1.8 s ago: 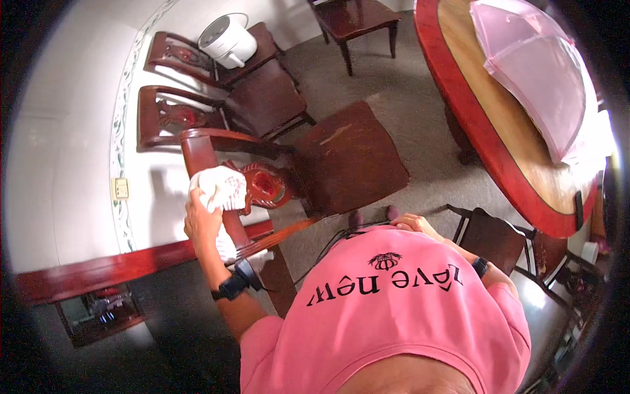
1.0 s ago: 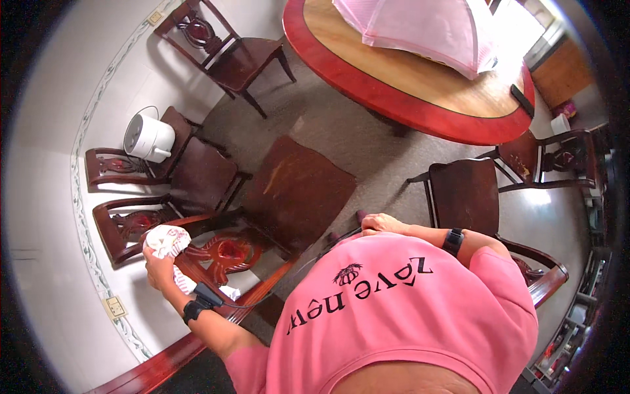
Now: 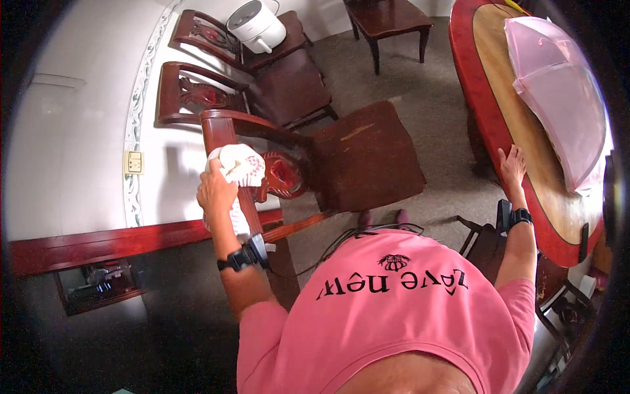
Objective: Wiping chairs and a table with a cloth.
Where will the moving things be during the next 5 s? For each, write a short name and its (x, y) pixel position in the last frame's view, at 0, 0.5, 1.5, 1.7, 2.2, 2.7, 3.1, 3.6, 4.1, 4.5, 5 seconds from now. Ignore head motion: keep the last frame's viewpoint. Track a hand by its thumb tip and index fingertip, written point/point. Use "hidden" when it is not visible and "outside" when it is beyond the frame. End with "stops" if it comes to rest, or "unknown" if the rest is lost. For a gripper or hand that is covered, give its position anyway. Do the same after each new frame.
white and red checkered cloth: (239, 168) (228, 143) (241, 190) (236, 166) (235, 162) (260, 208) (374, 158) (434, 140) (491, 133) (490, 129) (490, 115)
left hand: (231, 180)/(218, 167) (220, 156)/(206, 140) (234, 204)/(218, 187) (227, 178)/(214, 164) (229, 177)/(215, 159) (258, 216)/(248, 195) (358, 165)/(351, 142) (425, 139)/(420, 119) (475, 142)/(488, 127) (473, 130)/(485, 115) (475, 115)/(483, 99)

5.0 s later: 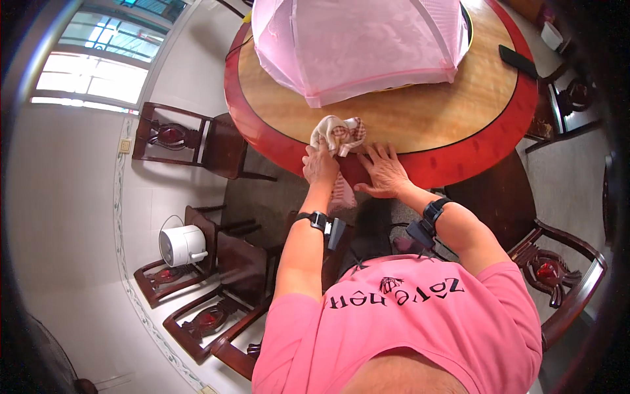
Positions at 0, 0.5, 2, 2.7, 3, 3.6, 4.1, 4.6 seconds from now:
white and red checkered cloth: (338, 138) (303, 115) (301, 110) (300, 113) (279, 104) (311, 128) (269, 114) (238, 129)
left hand: (330, 159)/(320, 137) (295, 128)/(285, 115) (299, 105)/(302, 99) (302, 110)/(305, 101) (283, 111)/(282, 101) (299, 132)/(313, 123) (261, 125)/(266, 113) (233, 135)/(236, 124)
right hand: (358, 186)/(362, 152) (362, 188)/(367, 156) (375, 195)/(378, 167) (374, 193)/(375, 165) (376, 192)/(378, 165) (384, 194)/(387, 168) (389, 189)/(389, 166) (398, 174)/(403, 157)

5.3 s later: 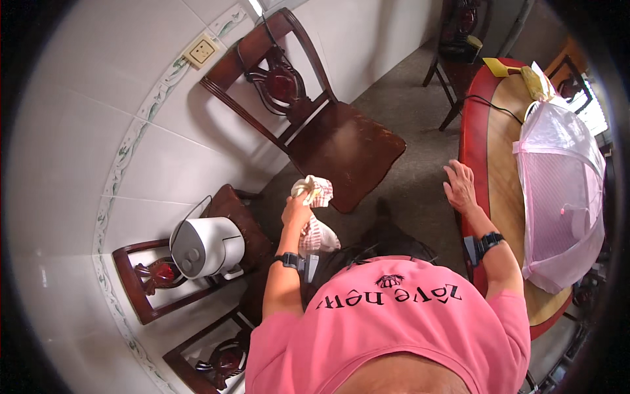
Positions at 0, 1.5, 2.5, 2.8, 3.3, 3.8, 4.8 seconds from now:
white and red checkered cloth: (315, 200) (240, 107) (269, 72) (290, 69) (294, 35) (328, 152) (332, 124)
left hand: (306, 206)/(307, 190) (235, 113)/(236, 101) (265, 76)/(267, 65) (282, 65)/(289, 53) (290, 42)/(287, 23) (321, 148)/(332, 142) (325, 118)/(323, 113)
right hand: (448, 184)/(448, 166) (459, 149)/(461, 143) (459, 146)/(460, 144) (460, 147)/(461, 144) (460, 148)/(460, 146) (460, 147)/(460, 144) (474, 156)/(471, 152)

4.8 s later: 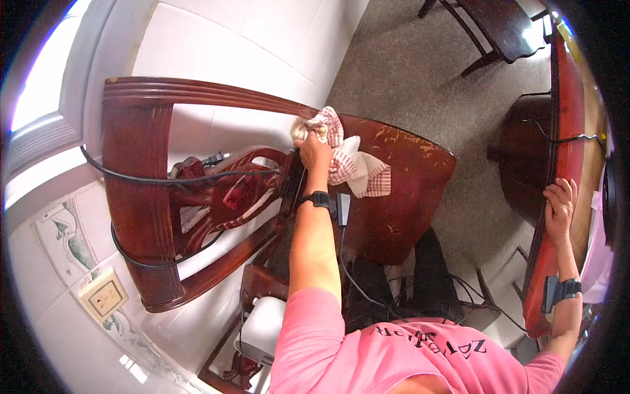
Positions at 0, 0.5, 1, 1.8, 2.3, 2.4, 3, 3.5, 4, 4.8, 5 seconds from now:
white and red checkered cloth: (335, 148) (325, 208) (326, 208) (339, 211) (382, 140) (415, 162) (344, 174) (434, 192) (359, 242) (383, 201) (328, 190)
left hand: (320, 144)/(313, 135) (315, 219)/(291, 206) (311, 209)/(296, 201) (317, 203)/(295, 200) (384, 156)/(380, 136) (412, 172)/(411, 154) (323, 162)/(308, 150) (428, 202)/(432, 195) (349, 246)/(352, 236) (379, 198)/(377, 194) (315, 196)/(318, 176)

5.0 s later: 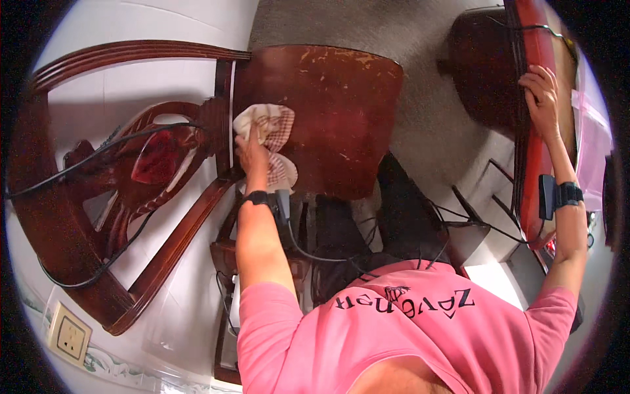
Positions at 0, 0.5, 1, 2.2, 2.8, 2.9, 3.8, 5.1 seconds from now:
white and red checkered cloth: (268, 135) (353, 178) (391, 142) (581, 150) (551, 142) (544, 141) (541, 179) (547, 174)
left hand: (255, 145)/(253, 123) (341, 193)/(354, 176) (377, 143)/(385, 122) unknown
right hand: (530, 87)/(525, 80) (525, 85)/(521, 76) (514, 79)/(509, 75) (540, 175)/(540, 170) (549, 193)/(560, 196) (545, 199)/(555, 203) (535, 215)/(539, 219) (535, 211)/(540, 218)

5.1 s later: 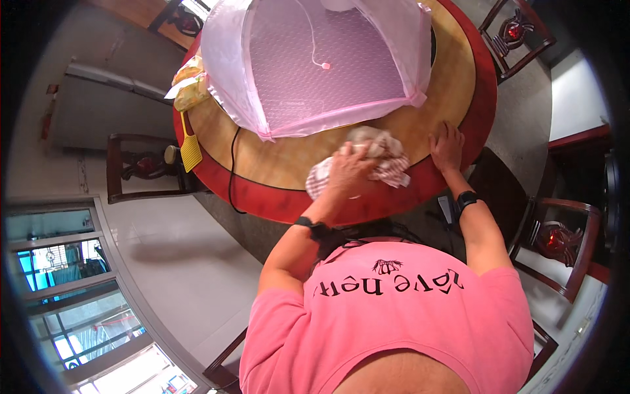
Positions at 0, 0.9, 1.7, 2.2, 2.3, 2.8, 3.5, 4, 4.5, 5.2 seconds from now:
white and red checkered cloth: (369, 158) (378, 185) (353, 184) (262, 168) (227, 173) (235, 176) (223, 170) (227, 162) (244, 149) (221, 133)
black power cord: (233, 166) (233, 166) (233, 166) (233, 166) (234, 137) (249, 148) (262, 171) stops
left hand: (371, 178)/(373, 160) (382, 212)/(393, 188) (355, 206)/(359, 185) (266, 180)/(255, 164) (235, 181)/(221, 168) (243, 188)/(240, 179) (225, 178)/(221, 167) (235, 174)/(230, 162) (248, 157)/(245, 145) (229, 133)/(225, 123)

